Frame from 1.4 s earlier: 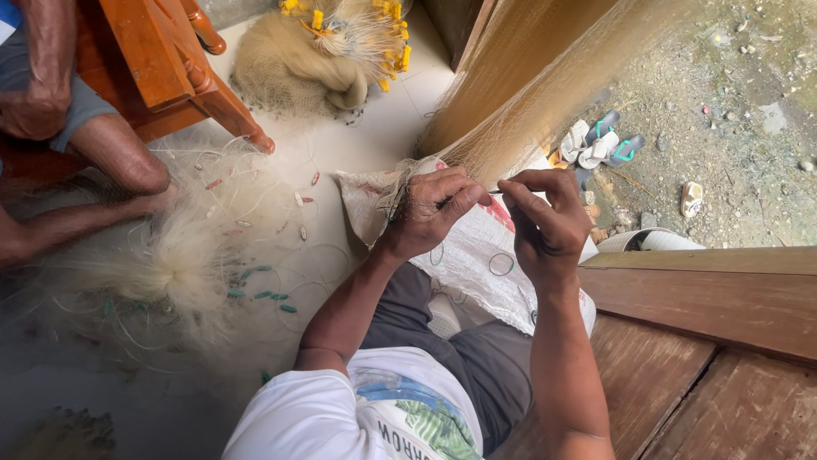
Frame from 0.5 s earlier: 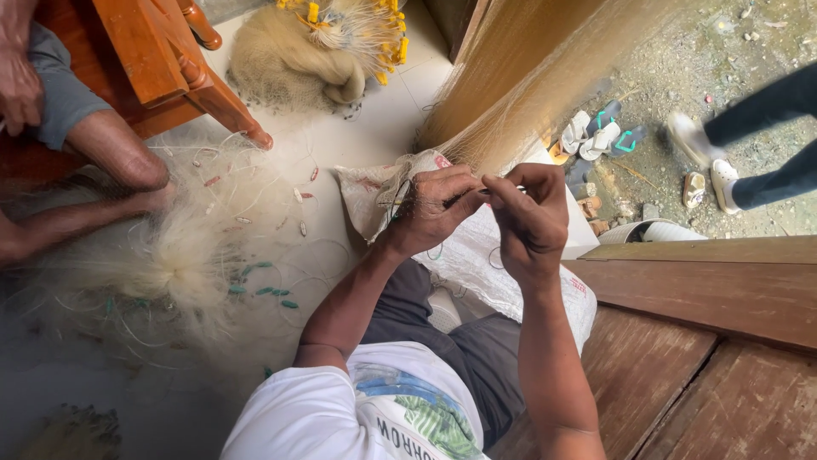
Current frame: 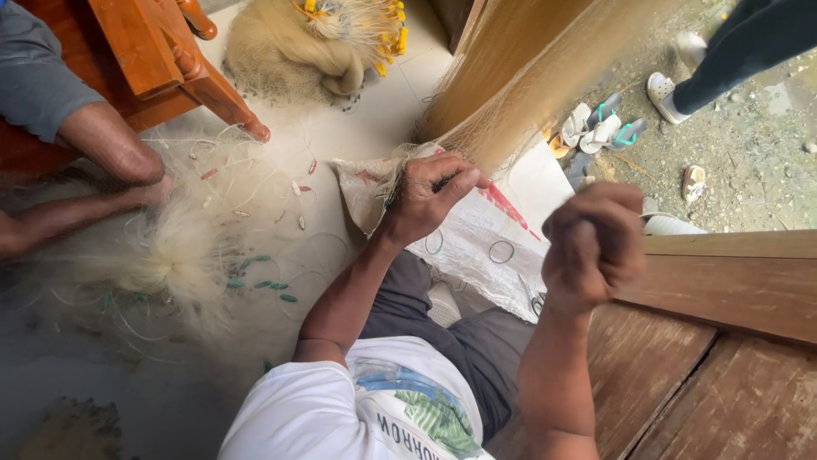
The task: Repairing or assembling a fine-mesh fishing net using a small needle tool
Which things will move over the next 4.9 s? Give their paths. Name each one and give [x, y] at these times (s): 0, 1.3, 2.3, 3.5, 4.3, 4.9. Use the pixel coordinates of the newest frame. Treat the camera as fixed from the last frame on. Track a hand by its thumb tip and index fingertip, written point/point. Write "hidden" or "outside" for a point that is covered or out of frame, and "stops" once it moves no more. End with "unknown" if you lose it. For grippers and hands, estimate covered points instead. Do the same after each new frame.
small black netting needle: hidden [519, 169] [509, 211] [531, 189] [545, 173] [539, 184]
fine-mesh beige fishing net: [530, 89] [528, 94] [521, 103] [517, 100] [515, 103] [504, 112]
left hand: [480, 170]/[487, 185] [480, 183]/[482, 175] [477, 181]/[478, 178] [479, 172]/[473, 173] [489, 170]/[492, 154] [492, 179]/[490, 171]
right hand: [585, 218]/[580, 214] [498, 171]/[494, 172] [469, 190]/[485, 183] [503, 172]/[503, 178] [502, 158]/[520, 163] [497, 166]/[515, 172]

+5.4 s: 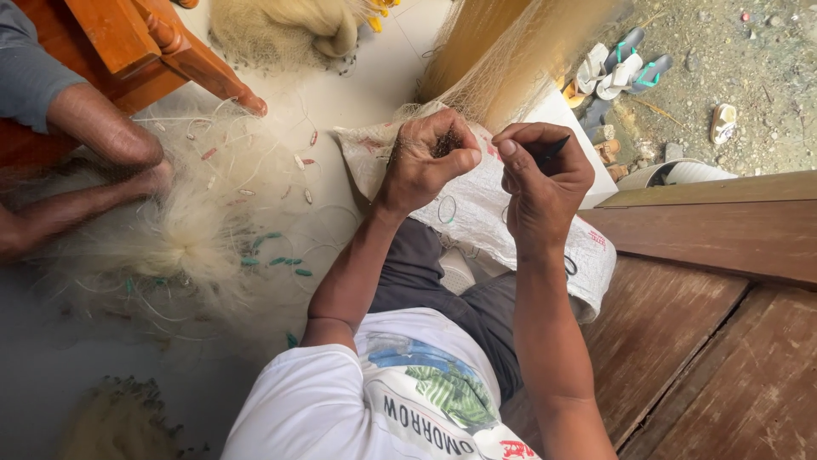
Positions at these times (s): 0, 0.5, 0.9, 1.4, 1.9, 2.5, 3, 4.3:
small black netting needle: [546, 151] [539, 162] [525, 179] [517, 194] [491, 215] [485, 224] [483, 228] [488, 261]
fine-mesh beige fishing net: [504, 61] [495, 65] [483, 68] [481, 74] [476, 79] [471, 85] stops
left hand: [483, 151]/[478, 150] [467, 150]/[464, 154] [465, 148]/[461, 151] [469, 151]/[465, 155] [466, 155]/[463, 157] [452, 154]/[444, 162] [450, 154]/[441, 162] [439, 174]/[430, 179]
right hand: [500, 137]/[520, 139] [492, 151]/[515, 141] [482, 166]/[492, 160] [479, 174]/[483, 172] [457, 196]/[456, 193] [453, 207]/[454, 205] [452, 211]/[450, 212] [463, 251]/[460, 249]

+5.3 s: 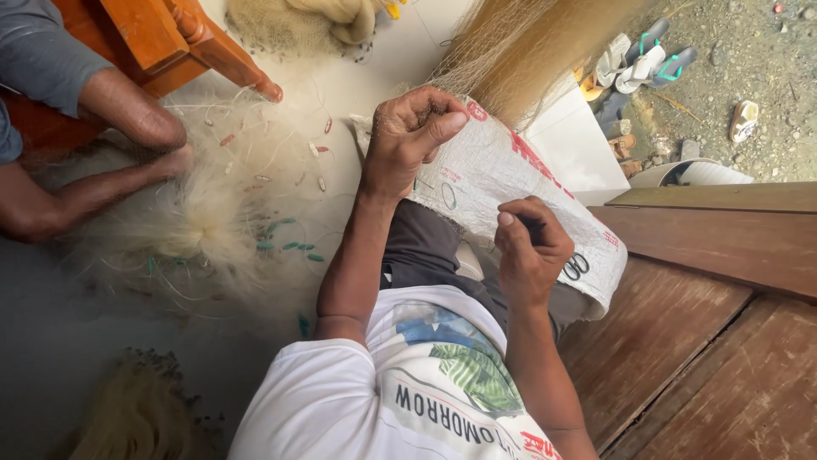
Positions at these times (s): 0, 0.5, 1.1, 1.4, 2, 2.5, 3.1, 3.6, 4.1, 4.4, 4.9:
small black netting needle: [531, 227] [573, 191] [535, 132] [535, 131] [528, 133] [527, 153] [492, 128] [482, 198] [502, 166] [521, 246] [535, 179]
fine-mesh beige fishing net: [500, 49] [521, 55] [546, 50] [546, 50] [544, 54] [540, 52] [554, 9] outside [580, 9] [580, 14] [557, 5]
left hand: [462, 117]/[465, 109] [466, 142]/[466, 142] [479, 156]/[479, 155] [487, 161]/[484, 159] [485, 164]/[483, 165] [484, 165]/[477, 173] [473, 131]/[480, 124] [482, 131]/[487, 119] [487, 141]/[489, 132] [486, 132]/[487, 122] [476, 122]/[480, 115]
right hand: [503, 213]/[502, 208] [571, 188]/[566, 163] [559, 140]/[538, 132] [562, 133]/[542, 130] [550, 138]/[532, 134] [528, 155]/[531, 159] [455, 206]/[462, 222] [504, 177]/[501, 161] [510, 149]/[507, 140] [535, 206]/[505, 210] [590, 144]/[533, 143]

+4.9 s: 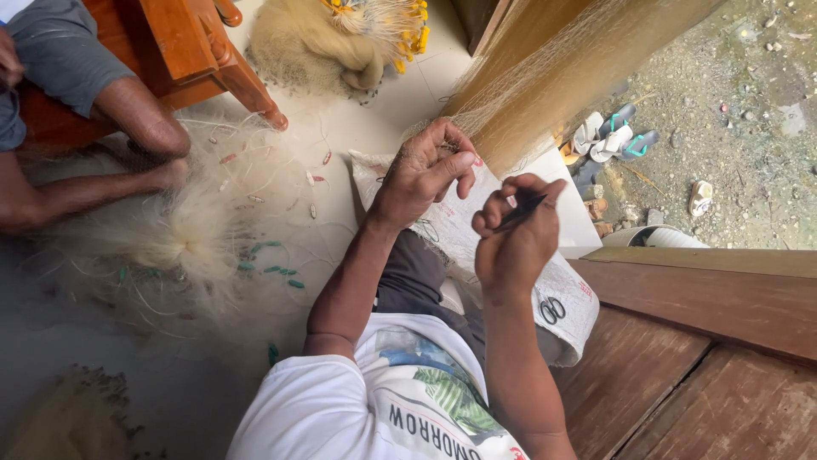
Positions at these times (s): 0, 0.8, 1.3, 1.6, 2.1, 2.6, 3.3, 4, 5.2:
small black netting needle: [518, 212] [486, 160] [481, 171] [481, 172] [478, 177] [483, 177] [572, 187] [527, 205] [484, 239]
fine-mesh beige fishing net: [543, 70] [535, 80] [528, 81] [528, 83] [528, 87] [522, 89] [495, 89] [494, 89] [489, 110]
left hand: [471, 156]/[474, 151] [480, 161]/[484, 156] [480, 161]/[482, 156] [482, 163]/[486, 158] [482, 165]/[483, 161] [482, 166]/[485, 160] [469, 153]/[468, 152] [462, 149]/[457, 154] [459, 156]/[457, 155]
right hand: [566, 185]/[518, 181] [490, 165]/[490, 141] [488, 166]/[487, 146] [489, 164]/[484, 147] [493, 167]/[488, 153] [500, 169]/[492, 158] [588, 197]/[585, 182] [507, 185]/[508, 187] [471, 221]/[469, 219]

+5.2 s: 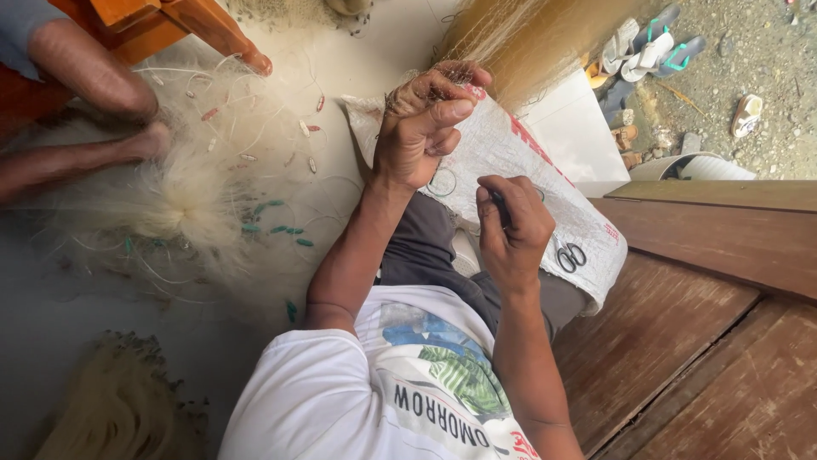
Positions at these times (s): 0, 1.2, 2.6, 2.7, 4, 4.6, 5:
small black netting needle: [500, 208] [466, 229] [541, 232] [539, 231] [543, 236] [543, 241] [472, 230]
fine-mesh beige fishing net: [504, 41] [496, 70] [523, 44] [521, 39] [518, 42] [521, 41] [558, 51]
left hand: [466, 107]/[464, 106] [460, 143]/[458, 141] [504, 111]/[498, 102] [501, 111]/[495, 103] [504, 115]/[463, 112] [515, 127]/[474, 117] [546, 153]/[497, 163]
right hand: [484, 188]/[481, 185] [463, 214]/[448, 212] [518, 212]/[512, 209] [517, 211]/[510, 208] [523, 221]/[519, 215] [523, 224]/[517, 221] [473, 220]/[467, 207]

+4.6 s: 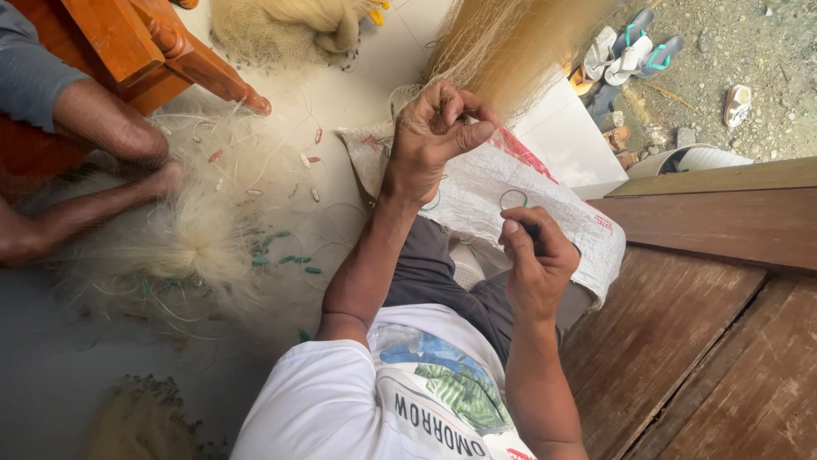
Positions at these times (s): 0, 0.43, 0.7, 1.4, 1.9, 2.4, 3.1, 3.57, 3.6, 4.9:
small black netting needle: [532, 234] [457, 225] [425, 201] [531, 240] [546, 219] [554, 231] [489, 255] [524, 238] [524, 237] [557, 112]
fine-mesh beige fishing net: [483, 49] [517, 54] [518, 51] [496, 40] [511, 53] [511, 53] [525, 37] [510, 29] [510, 29] [523, 11]
left hand: [488, 127]/[449, 123] [521, 148]/[476, 162] [504, 151]/[465, 158] [482, 128]/[433, 138] [500, 121]/[516, 106] [508, 129]/[520, 129] [498, 145]/[506, 133] [493, 113]/[495, 101] [493, 115]/[495, 102] [496, 98]/[501, 95]
right hand: [511, 220]/[505, 218] [457, 217]/[449, 204] [434, 197]/[437, 187] [518, 221]/[511, 211] [532, 194]/[524, 188] [532, 206]/[528, 198] [477, 235]/[472, 224] [512, 222]/[507, 209] [515, 220]/[510, 207] [565, 111]/[546, 90]

